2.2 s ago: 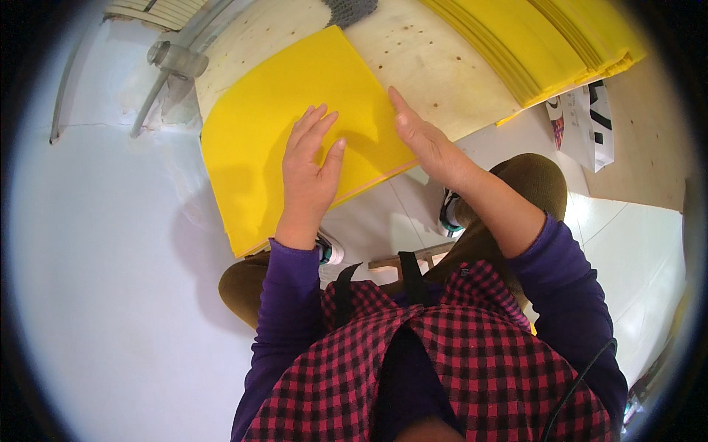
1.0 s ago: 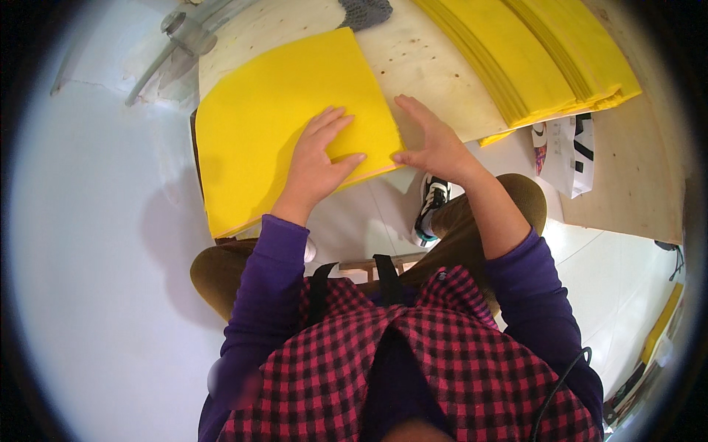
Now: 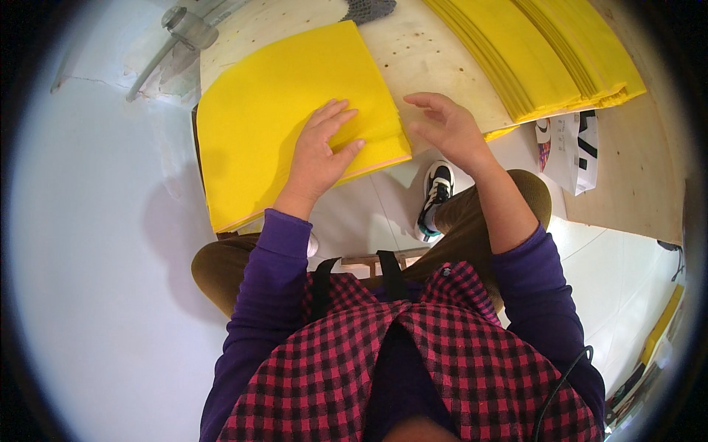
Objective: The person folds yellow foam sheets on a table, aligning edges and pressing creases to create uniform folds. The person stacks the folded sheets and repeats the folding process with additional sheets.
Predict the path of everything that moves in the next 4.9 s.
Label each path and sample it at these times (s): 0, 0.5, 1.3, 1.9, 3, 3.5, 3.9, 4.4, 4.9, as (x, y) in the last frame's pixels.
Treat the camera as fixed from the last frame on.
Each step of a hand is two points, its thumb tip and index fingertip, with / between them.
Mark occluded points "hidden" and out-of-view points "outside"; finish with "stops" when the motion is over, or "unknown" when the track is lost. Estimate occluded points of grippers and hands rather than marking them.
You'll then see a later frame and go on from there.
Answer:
gray knitted cloth: (370, 8) (370, 8) (370, 8) (370, 8) (365, 1) (384, 8) (386, 17) (392, 20) (392, 20)
left hand: (358, 144)/(354, 114) (357, 139)/(353, 112) (364, 154)/(355, 114) (348, 135)/(348, 114) (354, 139)/(356, 123) (355, 138)/(355, 121) (354, 136)/(352, 119) (347, 131)/(349, 115) (344, 131)/(344, 119)
right hand: (413, 127)/(408, 98) (410, 128)/(403, 120) (401, 128)/(393, 118) (412, 111)/(409, 112) (378, 10)/(381, 4) (405, 5)/(413, 8) (417, 34)/(414, 32) (411, 123)/(409, 113) (398, 134)/(397, 128)

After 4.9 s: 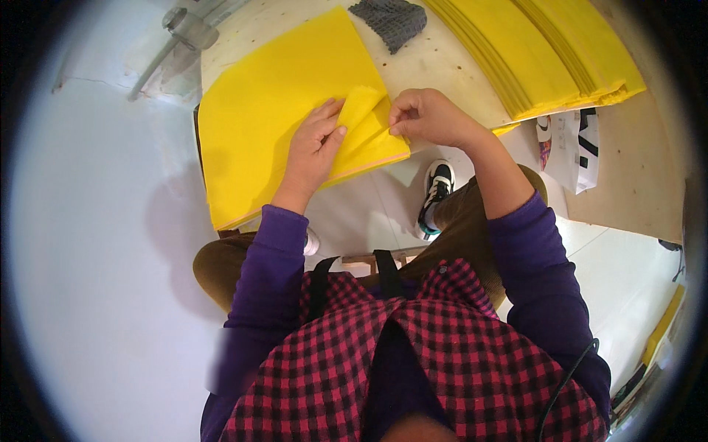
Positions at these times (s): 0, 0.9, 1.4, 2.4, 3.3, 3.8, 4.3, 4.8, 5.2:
left hand: (343, 130)/(343, 117) (343, 129)/(346, 114) (344, 129)/(345, 114) (344, 136)/(345, 116) (335, 131)/(348, 120) (334, 129)/(346, 115) (345, 141)/(352, 119) (357, 154)/(351, 105) (346, 141)/(345, 102)
right hand: (397, 132)/(396, 126) (382, 118)/(387, 115) (376, 115)/(381, 116) (371, 88)/(371, 89) (377, 109)/(369, 97) (398, 134)/(394, 126) (384, 118)/(388, 114) (368, 109)/(371, 103) (363, 101)/(366, 97)

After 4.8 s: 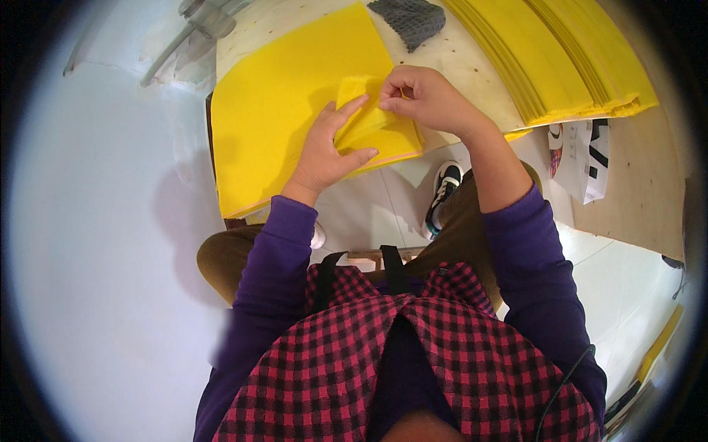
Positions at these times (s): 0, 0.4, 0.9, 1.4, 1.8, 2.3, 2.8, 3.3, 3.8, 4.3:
gray knitted cloth: (409, 19) (409, 19) (409, 19) (409, 19) (409, 19) (409, 19) (409, 19) (409, 19) (408, 15) (416, 47)
left hand: (370, 149)/(367, 100) (360, 135)/(361, 97) (350, 124)/(333, 79) (349, 132)/(366, 121) (371, 152)/(372, 119) (357, 143)/(362, 113) (348, 130)/(340, 81) (346, 132)/(365, 123) stops
right hand: (383, 105)/(387, 100) (379, 97)/(382, 93) (417, 136)/(406, 119) (409, 127)/(408, 122) (395, 116)/(398, 111) (401, 99)/(401, 95) (418, 141)/(410, 130) (412, 119)/(413, 116) (421, 37)/(422, 29) (422, 74)/(436, 76)

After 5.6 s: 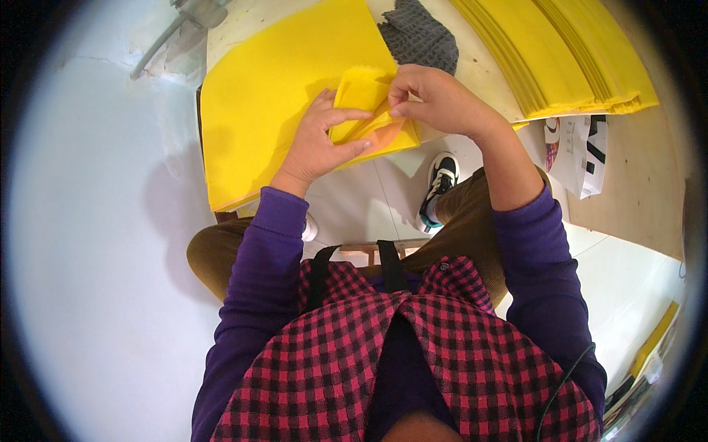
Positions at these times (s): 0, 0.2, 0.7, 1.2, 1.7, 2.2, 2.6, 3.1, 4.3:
left hand: (369, 143)/(368, 115) (364, 138)/(363, 118) (356, 130)/(350, 124) (355, 129)/(349, 125) (348, 123)/(338, 123) stops
right hand: (398, 111)/(403, 102) (396, 109)/(399, 102) (399, 92)/(403, 88) (405, 93)/(408, 90) (419, 137)/(408, 118) (410, 125)/(410, 118) (396, 111)/(400, 109) (393, 110)/(383, 107) (384, 118)/(387, 113)

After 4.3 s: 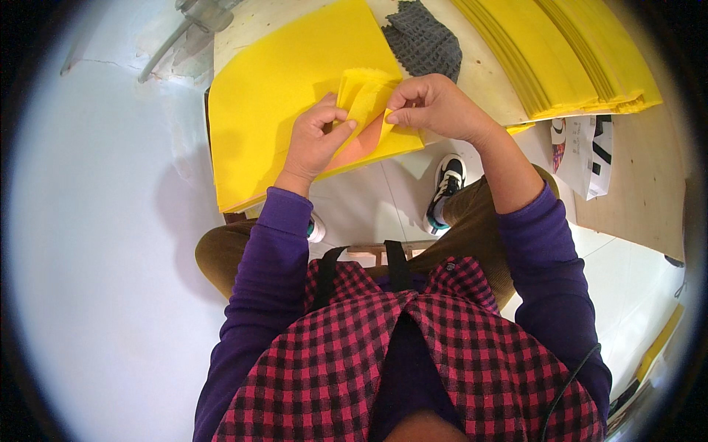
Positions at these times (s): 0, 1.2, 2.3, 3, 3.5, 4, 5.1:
bunch of yellow sheets: (303, 95) (303, 97) (301, 96) (300, 97) (298, 98) (293, 99) (287, 107)
left hand: (353, 124)/(344, 124) (354, 124)/(347, 124) (350, 120)/(347, 123) (356, 125)/(347, 123) (359, 129)/(351, 115) (367, 134)/(359, 101) (239, 203)/(221, 169)
right hand: (389, 120)/(392, 116) (389, 110)/(388, 108) (374, 93)/(377, 91) (384, 108)/(378, 93) (375, 95)/(375, 82) (395, 119)/(369, 49) (393, 93)/(388, 87)

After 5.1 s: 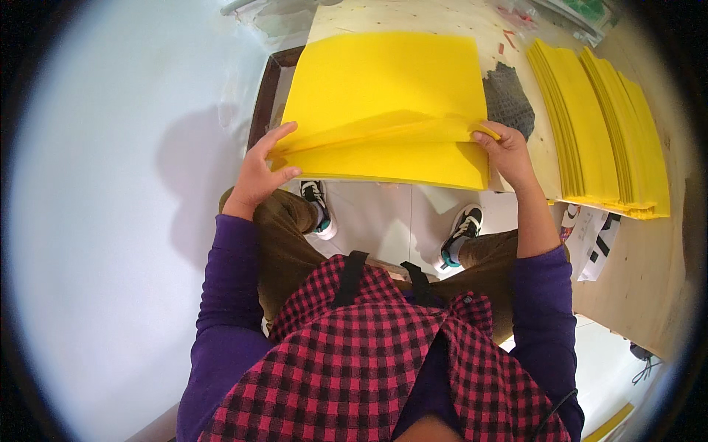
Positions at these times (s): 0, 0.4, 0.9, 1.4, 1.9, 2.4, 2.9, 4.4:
left hand: (295, 169)/(292, 129) (285, 130)/(286, 115) (289, 107)/(294, 105) (290, 107)/(295, 104) (300, 119)/(296, 100) (285, 106)/(293, 100) (279, 105)/(290, 101) (294, 112)/(284, 93)
right hand: (473, 136)/(469, 129) (482, 123)/(478, 120) (486, 114)/(481, 108) (483, 107)/(480, 105) (478, 108)/(480, 109) (472, 117)/(477, 109) (473, 116)/(478, 108) (472, 107)/(479, 101)

